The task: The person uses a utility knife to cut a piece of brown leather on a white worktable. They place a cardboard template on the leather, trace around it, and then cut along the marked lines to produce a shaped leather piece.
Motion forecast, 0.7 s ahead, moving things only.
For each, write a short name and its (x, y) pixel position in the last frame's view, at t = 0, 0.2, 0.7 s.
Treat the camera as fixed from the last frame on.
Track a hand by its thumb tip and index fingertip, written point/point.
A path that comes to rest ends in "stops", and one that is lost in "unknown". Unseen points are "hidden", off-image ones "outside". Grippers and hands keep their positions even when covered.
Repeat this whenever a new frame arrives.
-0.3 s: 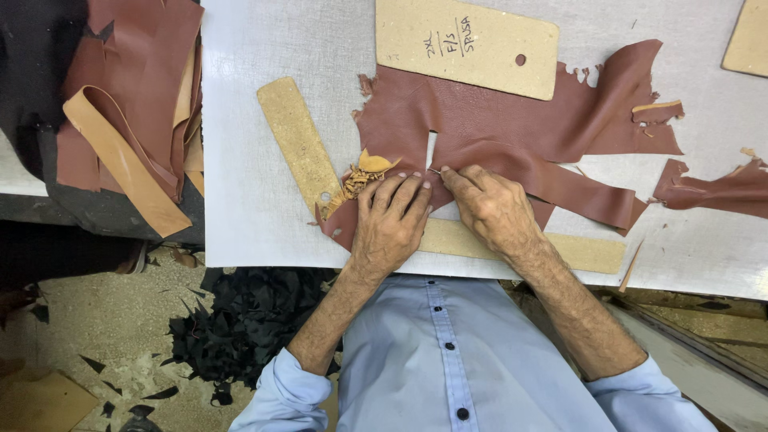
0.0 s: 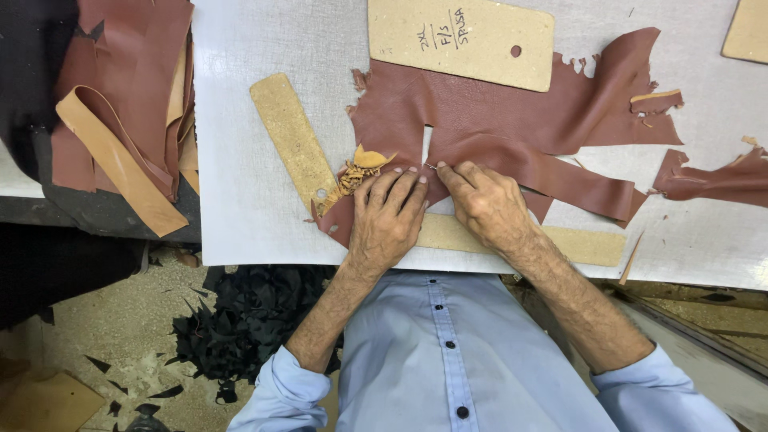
utility knife: (434, 168) (441, 169) (527, 151)
large brown leather piece: (499, 120) (499, 120) (518, 108)
right hand: (459, 191)/(442, 164) (470, 192)/(455, 165) (508, 149)/(531, 155)

